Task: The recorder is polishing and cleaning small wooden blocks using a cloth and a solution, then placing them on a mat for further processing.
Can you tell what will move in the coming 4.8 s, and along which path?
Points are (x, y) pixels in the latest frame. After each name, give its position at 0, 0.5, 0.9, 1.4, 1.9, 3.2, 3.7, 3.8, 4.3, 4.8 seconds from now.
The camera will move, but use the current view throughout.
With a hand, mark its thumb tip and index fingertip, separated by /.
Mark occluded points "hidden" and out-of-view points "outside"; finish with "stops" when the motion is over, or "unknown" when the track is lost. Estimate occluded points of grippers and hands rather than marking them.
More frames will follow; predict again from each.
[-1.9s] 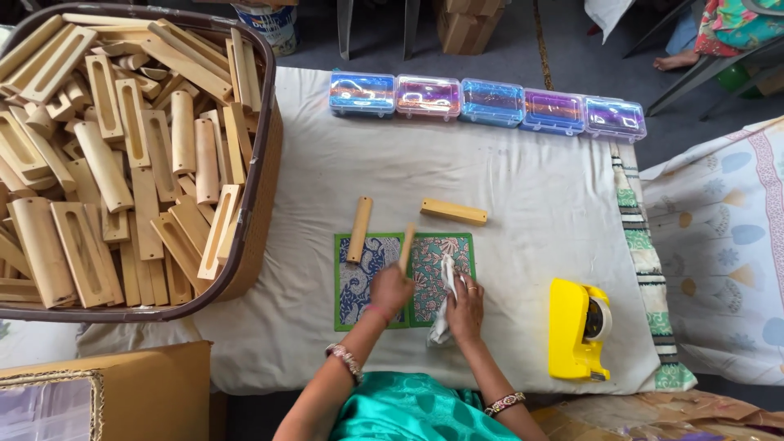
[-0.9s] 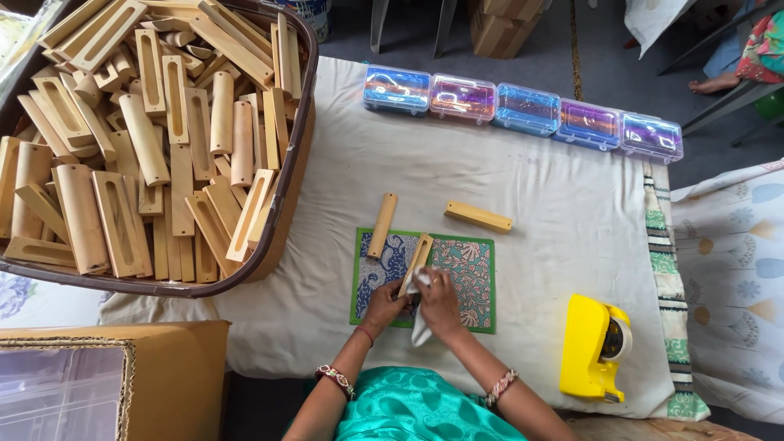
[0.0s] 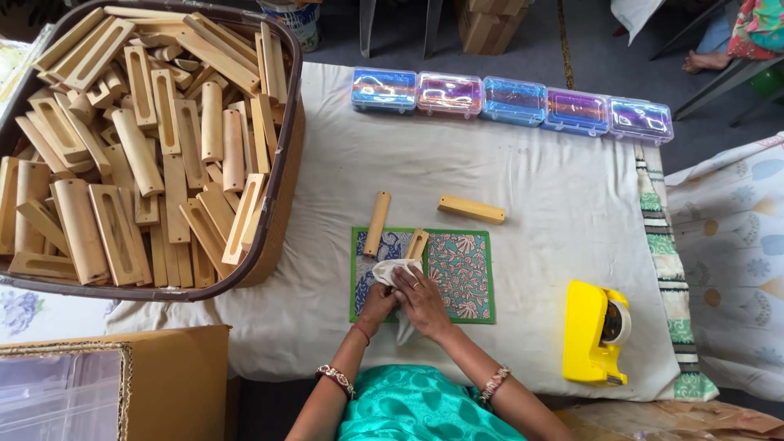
white cloth: (396, 276) (389, 270) (417, 261) (400, 306) (409, 299) (384, 306) (429, 264) (428, 251) (435, 229) (411, 287)
slotted wooden block: (412, 257) (409, 261) (406, 269) (402, 268) (397, 281) (400, 271) (415, 286) (414, 286) (423, 279) (408, 264)
left hand: (402, 293)/(405, 288) (400, 292)/(403, 286) (397, 292)/(403, 279) (385, 278)/(401, 283) (384, 278)/(396, 287) (367, 278)/(393, 290) (402, 284)/(414, 296) (403, 282)/(416, 292) (414, 286)/(423, 297) (388, 272)/(413, 272)
right hand: (404, 287)/(399, 270) (406, 280)/(399, 262) (426, 250)/(414, 232) (408, 315)/(396, 303) (406, 279)/(400, 266) (385, 303)/(381, 286) (435, 237)/(432, 240) (426, 248)/(434, 241) (437, 233)/(439, 229) (413, 283)/(411, 277)

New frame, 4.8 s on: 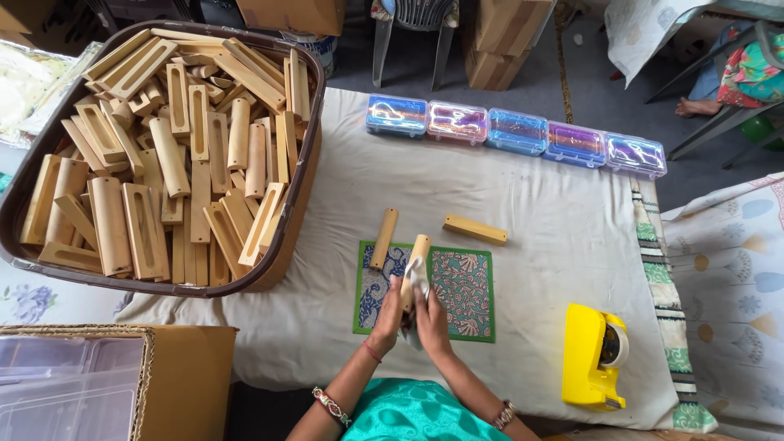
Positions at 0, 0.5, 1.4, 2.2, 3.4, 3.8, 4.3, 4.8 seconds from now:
white cloth: (416, 294) (419, 269) (419, 327) (433, 318) (432, 317) (406, 315) (386, 313) (388, 316)
slotted wooden block: (414, 271) (433, 268) (403, 262) (402, 289) (398, 288) (398, 290) (399, 281) (400, 277)
left hand: (395, 277)/(418, 279) (406, 285)/(422, 307) (395, 264)/(404, 268) (390, 293)/(400, 295) (383, 292)/(393, 306) (382, 292)/(392, 305) (378, 290)/(397, 292) (381, 290)/(397, 292)
right hand: (418, 290)/(416, 284) (422, 282)/(427, 264) (421, 325)/(420, 307) (430, 283)/(431, 273) (409, 289)/(400, 283) (403, 305)/(396, 292) (388, 331)/(379, 308) (398, 332)/(384, 311)

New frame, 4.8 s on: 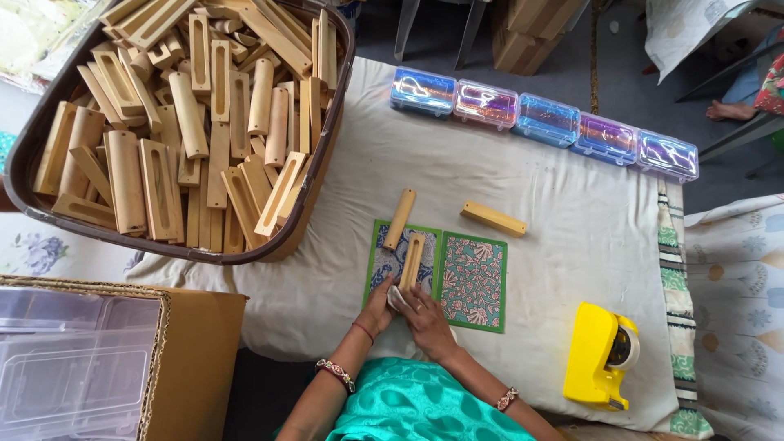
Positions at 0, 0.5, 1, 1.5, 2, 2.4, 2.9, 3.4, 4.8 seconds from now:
white cloth: (398, 300) (405, 283) (417, 298) (419, 268) (427, 276) (434, 286) (442, 293) (417, 278) (438, 321)
slotted wooden block: (412, 262) (410, 257) (413, 264) (412, 277) (415, 274) (422, 275) (424, 272) (433, 269) (422, 264)
left hand: (391, 273)/(407, 276) (402, 280)/(412, 278) (408, 287)/(415, 283) (408, 285)/(413, 278) (409, 283)/(413, 276) (415, 293)/(411, 273) (413, 294)/(409, 270) (410, 289)/(412, 268) (410, 248)/(414, 259)
right hand: (407, 317)/(395, 295) (410, 293)/(407, 273) (410, 272)/(410, 251) (414, 253)/(413, 240) (423, 250)/(425, 239) (439, 256)/(441, 248) (447, 262)/(447, 252) (418, 289)/(413, 281) (425, 287)/(435, 272)

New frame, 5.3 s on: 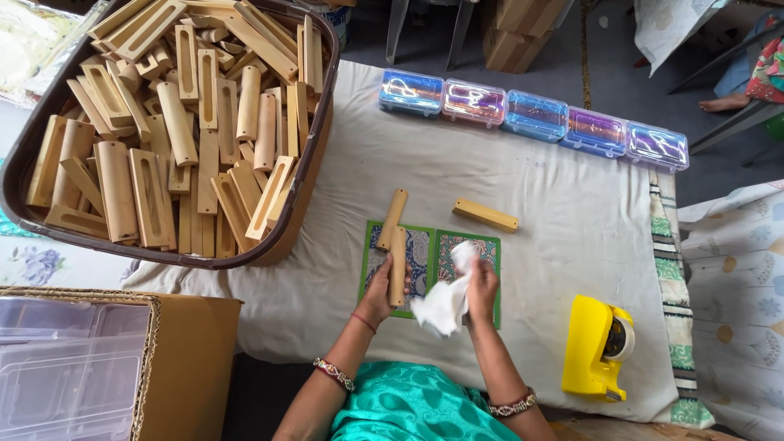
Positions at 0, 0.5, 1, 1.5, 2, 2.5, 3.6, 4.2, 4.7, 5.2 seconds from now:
white cloth: (446, 296) (409, 261) (413, 276) (426, 280) (412, 260) (408, 266) (393, 293) (399, 329) (513, 314) (512, 312)
slotted wooden block: (397, 266) (414, 274) (416, 285) (410, 280) (393, 286) (394, 283) (392, 283) (396, 287) (479, 276) (492, 269)
left hand: (389, 254)/(407, 263) (395, 262)/(420, 263) (389, 263)/(423, 275) (402, 266)/(415, 287) (382, 275)/(397, 290) (388, 273)/(396, 290) (372, 272)/(392, 279) (391, 278)/(401, 284) (473, 279)/(475, 269) (397, 243)/(388, 225)
right hand: (469, 259)/(461, 260) (404, 275)/(407, 259) (410, 291)/(411, 275) (428, 272)/(426, 268) (411, 268)/(408, 255) (406, 289)/(402, 278) (401, 310)/(386, 292) (413, 344)/(394, 335) (511, 320)/(515, 305) (508, 319)/(515, 305)

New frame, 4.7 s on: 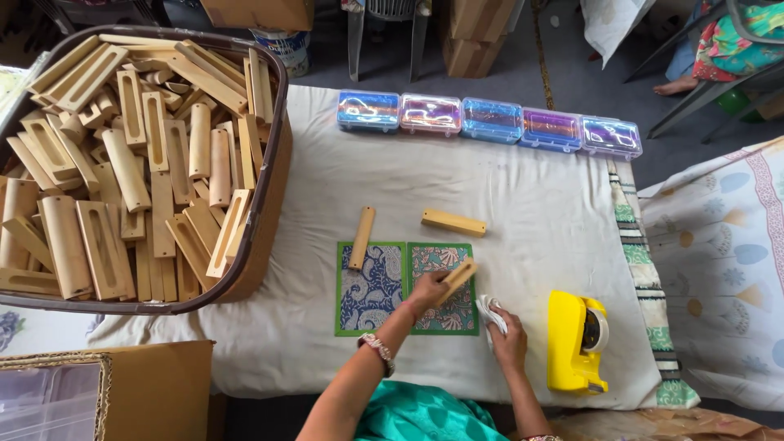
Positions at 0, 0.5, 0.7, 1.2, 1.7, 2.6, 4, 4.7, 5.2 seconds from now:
white cloth: (491, 315) (490, 312) (487, 310) (388, 296) (390, 277) (377, 284) (427, 290) (379, 258) (380, 286)
slotted wooden block: (361, 238) (370, 233) (372, 238) (389, 273) (383, 276) (390, 277) (391, 289) (376, 286) (385, 279)
left hand: (449, 283)/(451, 273) (370, 255)/(360, 238) (370, 262)/(361, 250) (382, 304)/(388, 298) (380, 303)/(385, 296) (380, 305)/(386, 300) (377, 287)/(386, 297) (370, 300)/(380, 295) (377, 301)/(382, 301)
right hand: (489, 321)/(492, 305) (486, 320)/(492, 305) (485, 319)/(491, 304) (391, 307)/(391, 293) (389, 292)/(387, 278) (384, 292)/(376, 276) (422, 294)/(421, 282) (377, 273)/(372, 258) (379, 289)/(374, 275)

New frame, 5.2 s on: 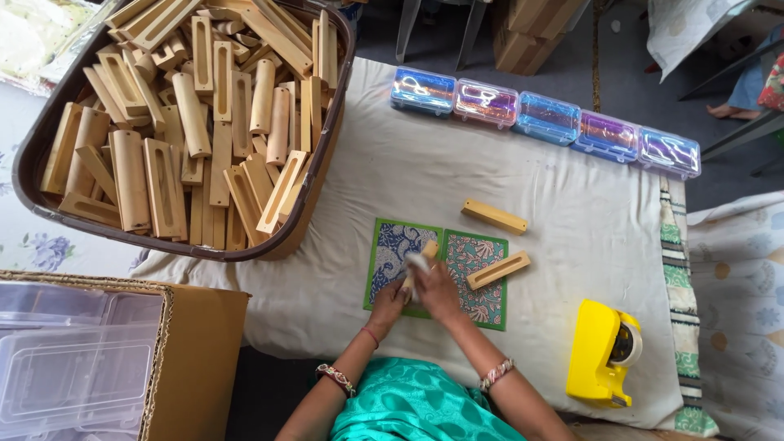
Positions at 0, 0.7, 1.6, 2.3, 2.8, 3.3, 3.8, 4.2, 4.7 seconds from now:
white cloth: (415, 272) (416, 320) (442, 272) (441, 272) (434, 273) (447, 276) (419, 274) (443, 269) (417, 270)
slotted wooden block: (418, 267) (429, 280) (424, 284) (416, 270) (421, 280) (414, 278) (394, 282) (412, 263) (414, 268)
left hand: (406, 287)/(411, 288) (410, 281)/(420, 280) (419, 298)/(407, 267) (423, 277)/(422, 258) (422, 286)/(426, 271) (418, 283)/(414, 274) (387, 284)/(391, 277) (401, 284)/(395, 266) (402, 296)/(402, 279)
right hand: (414, 276)/(410, 261) (414, 327)/(407, 314) (434, 279)/(433, 263) (439, 274)/(437, 262) (418, 286)/(424, 265) (438, 287)/(435, 263) (417, 287)/(414, 262) (443, 272)/(447, 249) (413, 286)/(416, 264)

